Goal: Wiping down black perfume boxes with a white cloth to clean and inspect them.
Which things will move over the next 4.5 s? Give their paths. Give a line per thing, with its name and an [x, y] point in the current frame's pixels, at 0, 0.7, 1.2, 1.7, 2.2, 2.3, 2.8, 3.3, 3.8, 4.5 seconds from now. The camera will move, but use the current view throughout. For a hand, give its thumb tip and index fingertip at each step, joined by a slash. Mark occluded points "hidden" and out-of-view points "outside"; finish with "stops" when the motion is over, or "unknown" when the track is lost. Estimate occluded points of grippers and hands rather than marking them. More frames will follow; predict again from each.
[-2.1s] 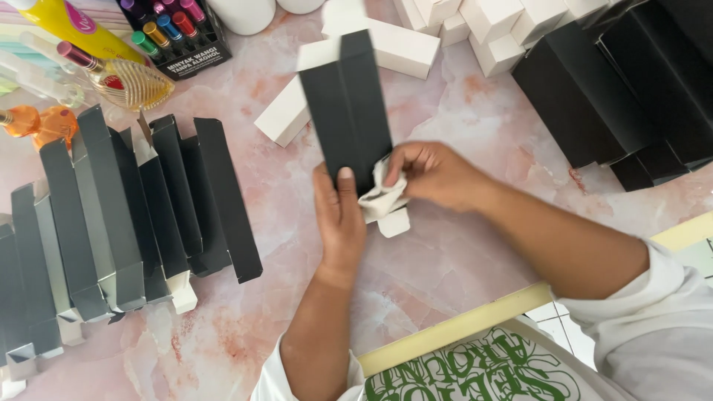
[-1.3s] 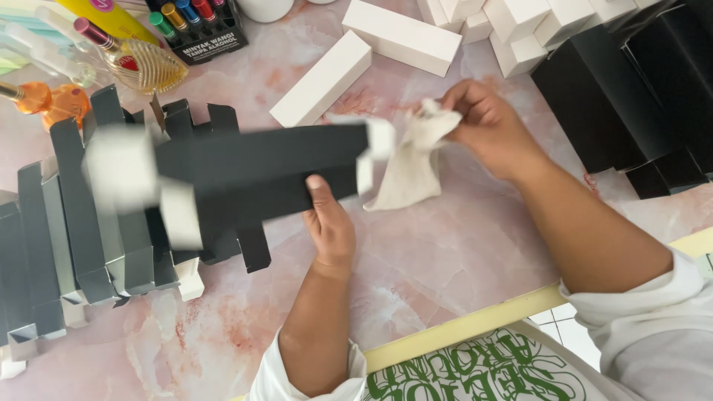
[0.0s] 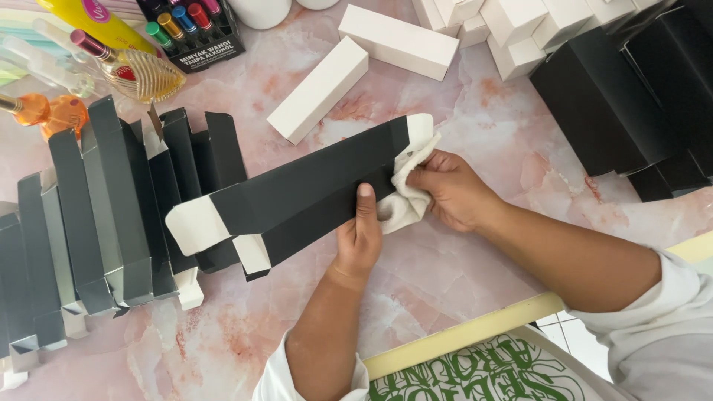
black perfume box with open flaps: [312, 195] [367, 173] [398, 209] [383, 178] [293, 181] [289, 189] [306, 182] [314, 178] [322, 168] [315, 172]
white cloth: [408, 189] [438, 123] [430, 121] [467, 108] [446, 115] [427, 131] [412, 157] [431, 138] [421, 171] [426, 170]
left hand: [370, 183]/[361, 156] [373, 197]/[363, 167] [389, 223]/[401, 194] [430, 202]/[393, 167] [321, 189]/[305, 177] [323, 191]/[307, 177] [335, 180]/[329, 160] [338, 179]/[326, 162] [341, 177]/[339, 160] [340, 174]/[339, 167]
right hand: [400, 174]/[392, 159] [495, 71]/[423, 92] [420, 155]/[414, 140] [452, 102]/[450, 99] [527, 124]/[454, 116] [507, 136]/[445, 136] [415, 167]/[416, 133] [454, 119]/[450, 121] [410, 188]/[408, 156] [417, 152]/[428, 138]

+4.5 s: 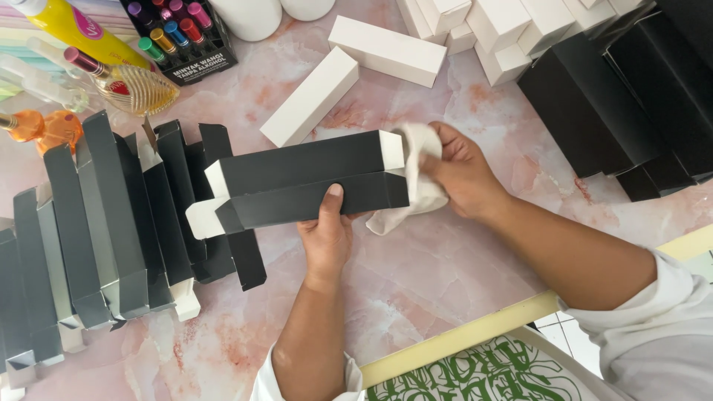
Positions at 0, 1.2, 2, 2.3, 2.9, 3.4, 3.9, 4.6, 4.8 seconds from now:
black perfume box with open flaps: [309, 182] [400, 181] [313, 168] [390, 223] [399, 168] [394, 217] [391, 210] [358, 150] [385, 162]
white cloth: [419, 176] [379, 165] [348, 199] [384, 156] [355, 207] [429, 136] [390, 140] [418, 143] [392, 168]
left hand: [334, 183]/[332, 176] [383, 202]/[388, 177] [391, 273]/[326, 173] [362, 242]/[348, 168] [346, 202]/[383, 174] [357, 193]/[390, 175] [356, 197]/[397, 188] [363, 174]/[363, 165] [368, 189]/[398, 179]
right hand: [410, 159]/[420, 145] [394, 186]/[374, 140] [372, 290]/[334, 224] [381, 208]/[388, 134] [360, 264]/[334, 219] [385, 192]/[378, 141] [382, 187]/[371, 130] [458, 180]/[440, 116] [379, 234]/[358, 172]

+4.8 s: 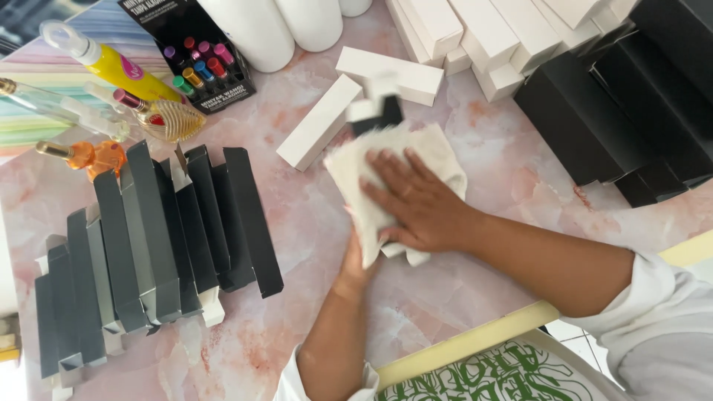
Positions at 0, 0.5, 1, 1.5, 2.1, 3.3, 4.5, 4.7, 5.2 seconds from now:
black perfume box with open flaps: [387, 173] [341, 172] [365, 162] [409, 188] [420, 163] [418, 184] [392, 169] [386, 167] [402, 176]
white cloth: [390, 178] [395, 202] [395, 196] [400, 128] [434, 102] [452, 124] [428, 199] [418, 205] [438, 199]
left hand: [371, 198]/[400, 188] [306, 223]/[361, 175] [313, 222]/[373, 177] [407, 201]/[401, 178] [401, 197]/[406, 185] [419, 207]/[426, 194] [394, 209]/[395, 197] [388, 206]/[384, 195] [404, 205]/[406, 190]
right hand: [380, 239]/[359, 183] [372, 291]/[348, 217] [381, 291]/[358, 214] [415, 149]/[435, 101] [433, 120]/[443, 105] [419, 149]/[438, 116] [435, 163]/[437, 157] [409, 186]/[412, 172] [436, 145]/[437, 143]

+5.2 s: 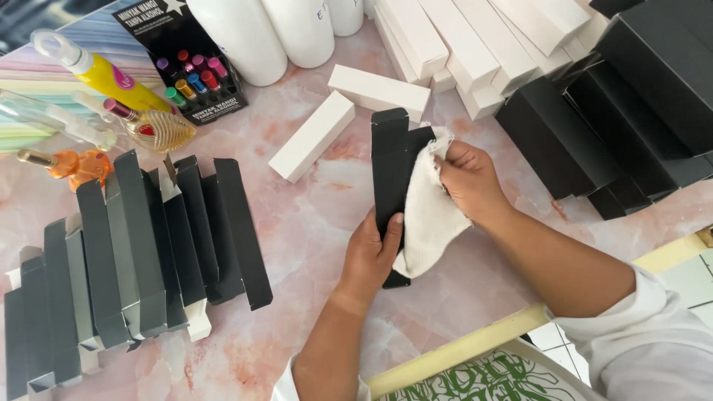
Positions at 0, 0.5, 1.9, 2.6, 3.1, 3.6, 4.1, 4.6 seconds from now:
black perfume box with open flaps: [396, 189] [359, 183] [373, 173] [353, 155] [321, 175] [338, 175] [322, 185] [392, 219]
white cloth: [429, 212] [406, 245] [406, 188] [398, 212] [411, 190] [412, 214] [447, 132] [373, 145]
left hand: [397, 217]/[399, 203] [365, 203]/[361, 197] [367, 192]/[375, 194] [349, 184]/[354, 183] [317, 197]/[327, 195] [360, 194]/[353, 181] [353, 199]/[333, 177] [391, 211]/[399, 208]
right hand: [427, 160]/[428, 158] [393, 209]/[401, 216] [391, 158]/[388, 149] [389, 203]/[381, 182] [408, 193]/[403, 179] [392, 213]/[388, 199] [493, 138]/[462, 127] [398, 186]/[379, 153]

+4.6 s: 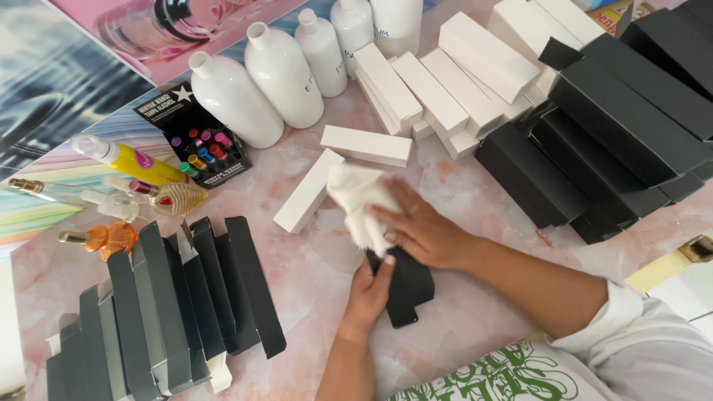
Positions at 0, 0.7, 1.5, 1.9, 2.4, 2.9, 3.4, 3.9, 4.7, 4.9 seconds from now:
black perfume box with open flaps: [390, 262] [374, 256] [384, 248] [353, 199] [358, 218] [307, 222] [283, 240] [383, 252] [405, 264] [410, 265]
white cloth: [362, 203] [340, 206] [384, 216] [382, 264] [395, 235] [367, 269] [364, 266] [385, 230] [404, 214] [404, 202]
left hand: [388, 255]/[396, 251] [359, 250]/[363, 239] [373, 246]/[378, 234] [355, 253]/[361, 234] [369, 249]/[371, 254] [317, 251]/[319, 244] [317, 251]/[295, 244] [375, 256]/[360, 229] [394, 276]/[394, 245] [399, 275]/[400, 245]
right hand: [388, 236]/[368, 210] [393, 229]/[390, 184] [370, 198]/[346, 173] [363, 202]/[345, 186] [391, 217]/[388, 205] [359, 289]/[356, 267] [363, 282]/[361, 277] [407, 209]/[378, 192] [401, 216]/[391, 181] [408, 201]/[408, 170]

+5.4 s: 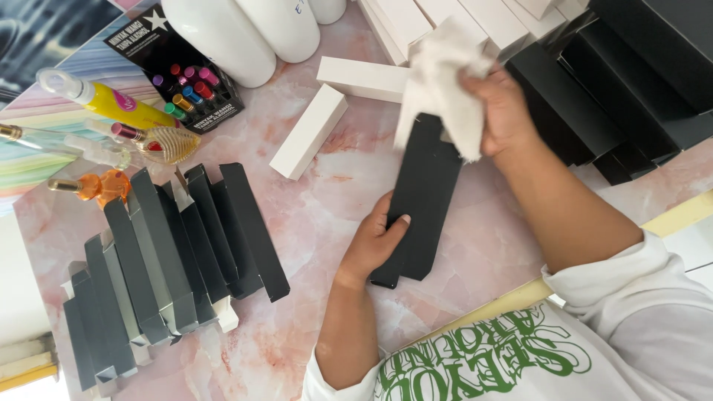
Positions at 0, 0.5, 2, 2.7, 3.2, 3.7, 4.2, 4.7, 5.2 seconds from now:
black perfume box with open flaps: [421, 200] [322, 176] [237, 208] [190, 248] [194, 243] stops
white cloth: [446, 89] [358, 212] [409, 147] [409, 147] [398, 176] [412, 146] [413, 156] stops
closed black perfume box: [566, 100] [566, 100] [566, 100] [566, 100] [566, 100] [566, 100] [543, 110] [442, 141] [382, 155]
left hand: [405, 217]/[406, 187] [342, 193]/[321, 188] [310, 280]/[288, 253] [274, 297]/[219, 280] [361, 191]/[358, 160] [382, 176]/[364, 147] [551, 80]/[520, 35] [386, 164]/[378, 135] [337, 195]/[331, 176]
right hand: [456, 80]/[464, 57] [362, 254]/[337, 231] [240, 189]/[236, 149] [157, 227]/[173, 187] [391, 165]/[381, 129] [415, 191]/[411, 137] [540, 205]/[556, 141] [522, 116]/[520, 92] [419, 111]/[411, 117]

